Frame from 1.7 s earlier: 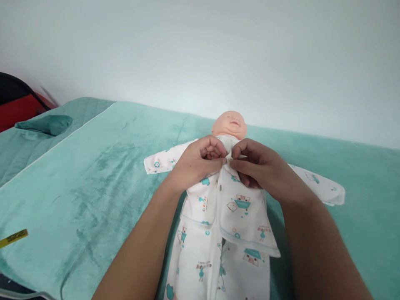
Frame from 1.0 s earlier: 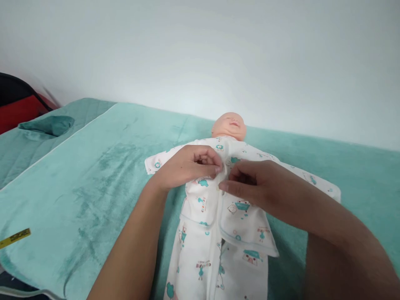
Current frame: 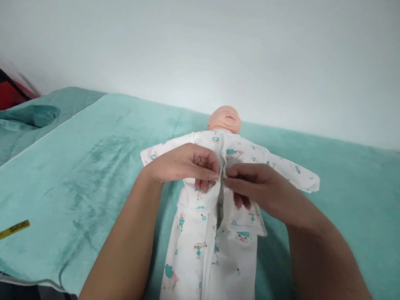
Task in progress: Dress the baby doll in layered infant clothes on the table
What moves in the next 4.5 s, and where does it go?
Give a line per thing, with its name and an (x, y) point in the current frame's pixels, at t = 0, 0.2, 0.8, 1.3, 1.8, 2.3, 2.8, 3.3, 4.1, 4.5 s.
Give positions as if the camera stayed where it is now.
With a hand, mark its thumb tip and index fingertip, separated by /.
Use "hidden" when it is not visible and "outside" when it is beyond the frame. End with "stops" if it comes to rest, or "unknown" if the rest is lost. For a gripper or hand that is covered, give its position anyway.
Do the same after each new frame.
left hand: (221, 179)/(216, 179) (225, 179)/(221, 175) (225, 179)/(221, 173) (226, 179)/(222, 172) (224, 180)/(219, 173) (226, 182)/(219, 170) (214, 182)/(217, 170) (216, 180)/(218, 170) (224, 175)/(221, 168) (224, 172)/(222, 167)
right hand: (225, 180)/(236, 195) (233, 174)/(240, 191) (225, 180)/(228, 195) (223, 186)/(226, 186) (219, 187)/(223, 185) (218, 185)/(223, 183) (219, 186)/(222, 179) (223, 177)/(224, 176) stops

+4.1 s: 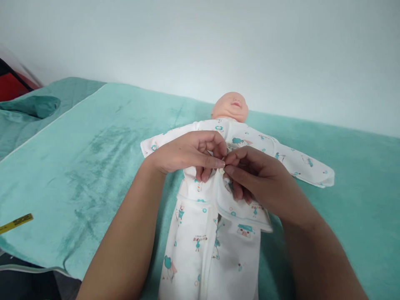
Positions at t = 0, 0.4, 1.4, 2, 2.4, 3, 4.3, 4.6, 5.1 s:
left hand: (226, 167)/(223, 159) (227, 163)/(224, 158) (227, 163)/(224, 158) (228, 162)/(225, 159) (194, 122)/(197, 117) (188, 140)/(201, 124) (167, 147)/(170, 143) (156, 149)/(150, 141) (131, 145)/(130, 137)
right hand: (226, 167)/(227, 169) (227, 166)/(228, 168) (229, 164)/(228, 166) (229, 165)/(229, 167) (257, 145)/(258, 146) (252, 143)/(250, 133) (252, 144)/(250, 134) (264, 145)/(260, 139) (308, 171)/(307, 172)

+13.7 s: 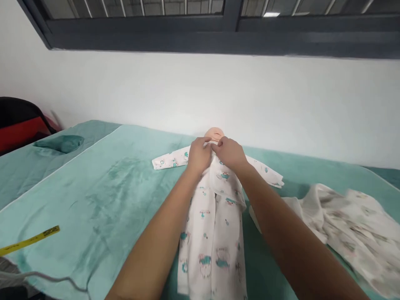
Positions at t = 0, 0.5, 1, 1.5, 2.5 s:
left hand: (207, 147)/(212, 142) (209, 147)/(217, 144) (208, 148)/(218, 144) (207, 158)/(216, 155) (207, 158)/(216, 159)
right hand: (214, 147)/(217, 149) (214, 148)/(218, 149) (224, 144)/(223, 147) (214, 163)/(216, 162) (221, 158)/(222, 160)

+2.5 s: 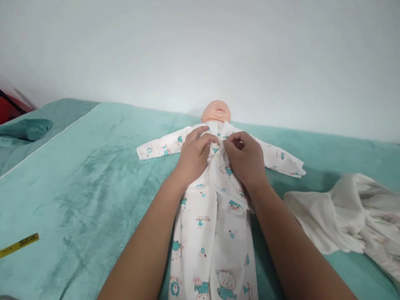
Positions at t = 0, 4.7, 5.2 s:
white printed baby jacket: (216, 162) (263, 167) (263, 167)
right hand: (227, 142)/(228, 145) (290, 206)/(282, 199) (290, 209)/(280, 201)

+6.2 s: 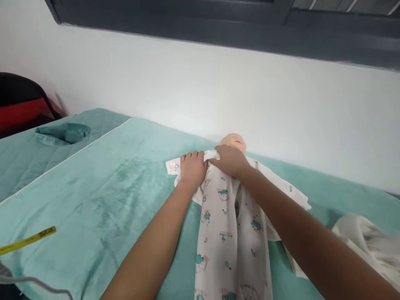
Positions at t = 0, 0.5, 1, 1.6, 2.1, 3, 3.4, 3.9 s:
baby doll in printed romper: (231, 187) (231, 188) (230, 190) (230, 189) (238, 191) (248, 194) (245, 193) (235, 192)
white printed baby jacket: (205, 172) (201, 179) (200, 182) (200, 181) (203, 180) (208, 184) (206, 184) (198, 184)
left hand: (207, 161)/(204, 158) (198, 157)/(197, 160) (199, 157)/(197, 159) (199, 157)/(197, 160) (194, 159)/(194, 159) (188, 169)/(193, 159) (195, 167)/(196, 152) (182, 163)/(186, 160)
right hand: (212, 160)/(215, 156) (213, 162)/(208, 158) (204, 163)/(205, 157) (204, 165)/(203, 164) (210, 163)/(204, 155) (223, 159)/(218, 153) (218, 159)/(213, 153) (231, 159)/(224, 153)

